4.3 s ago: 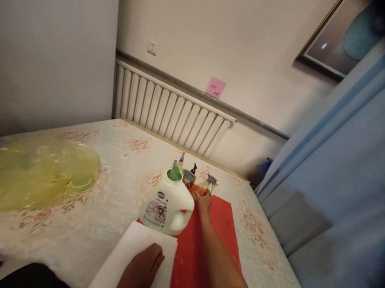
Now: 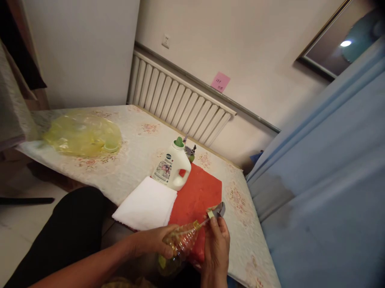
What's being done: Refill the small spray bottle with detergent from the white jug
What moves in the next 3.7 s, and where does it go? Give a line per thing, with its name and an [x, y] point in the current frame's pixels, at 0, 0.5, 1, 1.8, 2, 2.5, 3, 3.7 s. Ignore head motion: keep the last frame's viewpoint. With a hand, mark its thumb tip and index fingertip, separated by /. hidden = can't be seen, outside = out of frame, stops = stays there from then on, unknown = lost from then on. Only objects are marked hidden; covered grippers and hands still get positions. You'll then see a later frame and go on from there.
clear yellow ribbed spray bottle: [177, 246] [176, 250] [172, 240] [155, 212] [164, 209] [173, 194] [162, 192] [161, 193]
grey trigger spray head with tube: [218, 210] [229, 213] [245, 220] [194, 194] stops
left hand: [173, 259]/[188, 236] [169, 266]/[187, 238] [166, 257]/[183, 231] [149, 216]/[161, 201] [157, 215]/[170, 199] [164, 207]/[178, 186] [158, 201]/[173, 186] [156, 198]/[171, 187]
right hand: [212, 215]/[214, 208] [221, 217]/[223, 212] [238, 220]/[240, 219] [194, 193]/[193, 194] [197, 194]/[198, 195] [184, 190]/[187, 185] unknown

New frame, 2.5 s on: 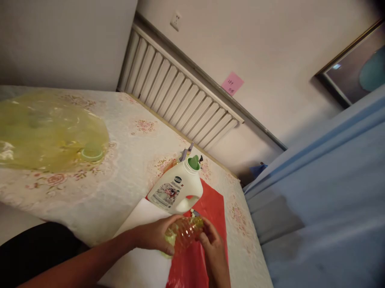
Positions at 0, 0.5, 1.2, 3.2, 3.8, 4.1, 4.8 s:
clear yellow ribbed spray bottle: [182, 233] [168, 232] [166, 232] hidden [174, 198] stops
white detergent jug with green spout: [177, 188] [177, 188] [176, 188] [237, 251] [228, 244] [224, 242] [222, 239]
left hand: [172, 260]/[187, 218] [164, 252]/[181, 218] [161, 246]/[178, 221] unknown

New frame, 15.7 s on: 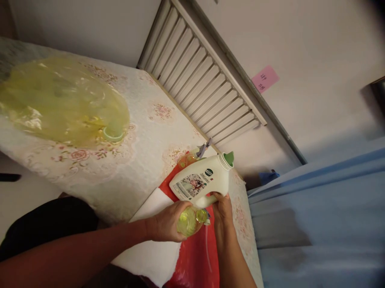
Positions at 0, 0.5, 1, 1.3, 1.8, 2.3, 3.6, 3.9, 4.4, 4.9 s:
clear yellow ribbed spray bottle: [189, 221] [189, 222] [189, 222] [191, 234] [203, 248] [200, 245] stops
grey trigger spray head with tube: [207, 218] [207, 218] [210, 214] [213, 219] [261, 279] outside hidden outside outside outside
left hand: [186, 234]/[195, 207] [185, 236]/[195, 210] [186, 233]/[195, 208] [186, 247]/[194, 218] [198, 266]/[207, 236] [197, 261]/[204, 232] stops
right hand: [214, 193]/[216, 186] [207, 193]/[209, 185] [210, 212]/[212, 214] [205, 219]/[209, 224] [235, 263]/[233, 257] [244, 283]/[243, 270] unknown

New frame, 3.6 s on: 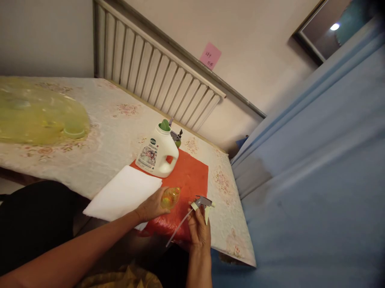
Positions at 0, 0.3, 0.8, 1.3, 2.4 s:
grey trigger spray head with tube: hidden [203, 204] [223, 183] [207, 178] [182, 190]

